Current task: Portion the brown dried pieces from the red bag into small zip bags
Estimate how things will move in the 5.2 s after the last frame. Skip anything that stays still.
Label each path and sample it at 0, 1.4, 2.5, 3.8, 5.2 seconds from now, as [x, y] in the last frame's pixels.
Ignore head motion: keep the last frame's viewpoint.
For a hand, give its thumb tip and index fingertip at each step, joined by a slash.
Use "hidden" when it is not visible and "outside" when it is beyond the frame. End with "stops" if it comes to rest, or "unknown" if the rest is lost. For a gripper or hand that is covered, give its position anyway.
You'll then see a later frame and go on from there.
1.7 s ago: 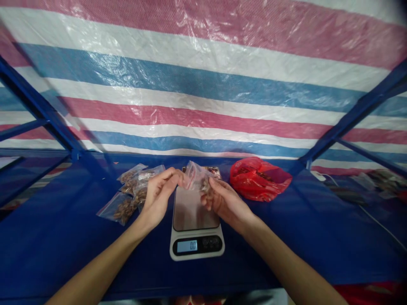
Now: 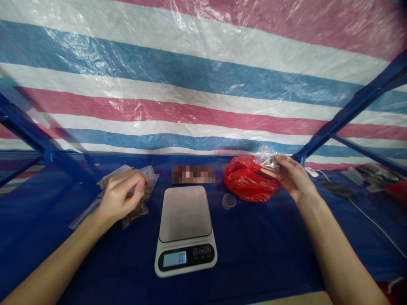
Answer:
small clear zip bag: [267, 160] [299, 162] [265, 171] [287, 181] [251, 228]
left hand: [143, 182]/[145, 190] [145, 184]/[145, 191] [146, 183]/[148, 189] [141, 179]/[141, 188] [139, 176]/[138, 184]
right hand: [273, 157]/[276, 157] [311, 160]/[315, 163] [263, 164]/[266, 166] [255, 204]/[249, 183] unknown

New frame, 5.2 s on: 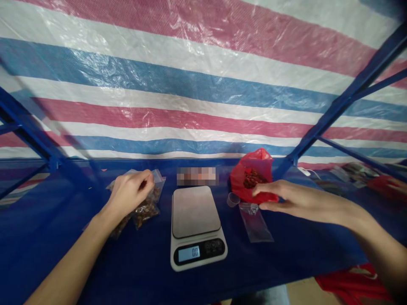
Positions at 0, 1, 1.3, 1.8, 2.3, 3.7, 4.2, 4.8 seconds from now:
small clear zip bag: [151, 180] [151, 180] [151, 180] [151, 177] [150, 162] [197, 159] [197, 155] [199, 155]
left hand: [150, 178]/[149, 185] [155, 177]/[154, 179] [153, 179]/[152, 181] [154, 177]/[154, 181] [146, 155]/[151, 159] [203, 148]/[205, 159] [199, 155]/[198, 158] [204, 151]/[200, 160]

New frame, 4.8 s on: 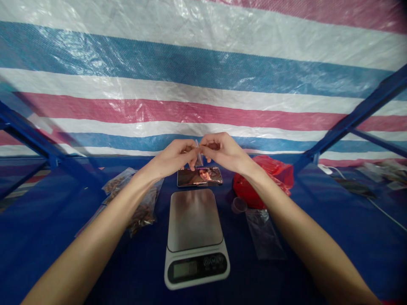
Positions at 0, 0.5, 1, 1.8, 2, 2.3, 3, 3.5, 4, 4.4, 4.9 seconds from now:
small clear zip bag: [199, 155] [200, 157] [201, 155] [228, 132] [266, 134] [332, 171] [305, 180] [286, 178] [269, 172] [263, 172] [269, 170]
left hand: [204, 152]/[199, 161] [193, 156]/[190, 165] [193, 154]/[187, 163] [191, 127]/[188, 159] [189, 125]/[186, 159] [187, 123]/[185, 156] [188, 127]/[187, 158] [188, 126]/[186, 157] [185, 124]/[183, 155] [180, 122]/[179, 151] [180, 123]/[179, 152]
right hand: [198, 151]/[202, 156] [204, 153]/[209, 157] [202, 153]/[201, 137] [222, 129]/[225, 139] [256, 135]/[260, 141] [312, 163]/[316, 174] [313, 181]/[312, 181] [285, 176]/[292, 170] [261, 179]/[264, 176] [265, 167]/[264, 173] [264, 170]/[267, 175]

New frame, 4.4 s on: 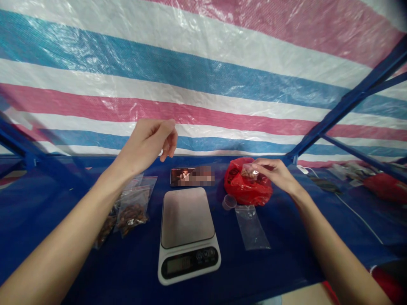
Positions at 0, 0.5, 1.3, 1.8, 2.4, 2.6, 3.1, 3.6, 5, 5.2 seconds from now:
small clear zip bag: [251, 171] [255, 169] [262, 171] [268, 201] [256, 231] stops
right hand: [252, 167]/[251, 172] [251, 169]/[254, 173] [264, 162]/[264, 167] [275, 209]/[268, 206] [268, 191]/[261, 192] [255, 170]/[248, 173] [256, 164]/[251, 166] [262, 159]/[263, 162] [251, 183]/[248, 156] [257, 173]/[252, 164]

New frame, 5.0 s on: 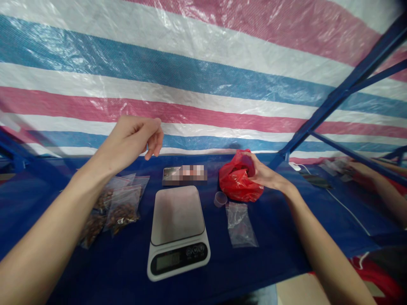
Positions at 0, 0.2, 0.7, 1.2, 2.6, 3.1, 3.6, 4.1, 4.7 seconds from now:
small clear zip bag: [123, 210] [123, 210] [123, 210] [123, 210] [118, 195] [160, 169] [177, 154] [181, 159] [185, 157]
left hand: [163, 121]/[159, 152] [161, 120]/[158, 151] [160, 117]/[156, 149] [152, 111]/[151, 147] [123, 175]/[121, 180] [154, 158]/[149, 155] [188, 145]/[182, 148] [185, 149]/[178, 154] [187, 152]/[186, 156]
right hand: [242, 180]/[239, 154] [247, 170]/[243, 161] [257, 190]/[253, 193] [254, 211]/[254, 221] [202, 215]/[194, 214] [195, 178]/[187, 181] [175, 138]/[181, 151] [173, 141]/[181, 156] [178, 142]/[183, 158]

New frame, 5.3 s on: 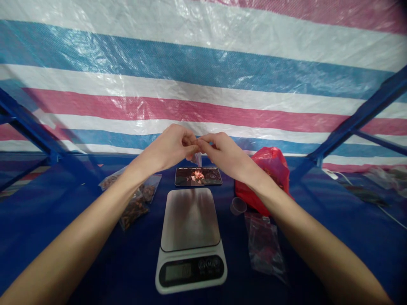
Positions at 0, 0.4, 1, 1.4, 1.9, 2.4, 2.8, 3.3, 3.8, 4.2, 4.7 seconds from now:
small clear zip bag: [198, 157] [198, 158] [198, 154] [199, 157] [198, 155] [197, 157] [196, 152] [194, 146] [260, 113] [292, 178] [271, 177]
left hand: [206, 149]/[198, 156] [201, 152]/[197, 157] [202, 146]/[200, 152] [200, 152]/[197, 160] [195, 151]/[193, 161] [194, 153]/[188, 161] [194, 147]/[186, 157] [191, 135]/[182, 149] [178, 118]/[161, 144] [151, 170]/[136, 186] [146, 178]/[136, 193]
right hand: [198, 143]/[196, 158] [200, 148]/[194, 160] [202, 147]/[196, 156] [203, 148]/[202, 159] [202, 150]/[198, 160] [207, 149]/[207, 153] [197, 149]/[199, 142] [195, 134]/[188, 146] [264, 108]/[262, 120] [297, 168]/[300, 170] [260, 173]/[264, 173]

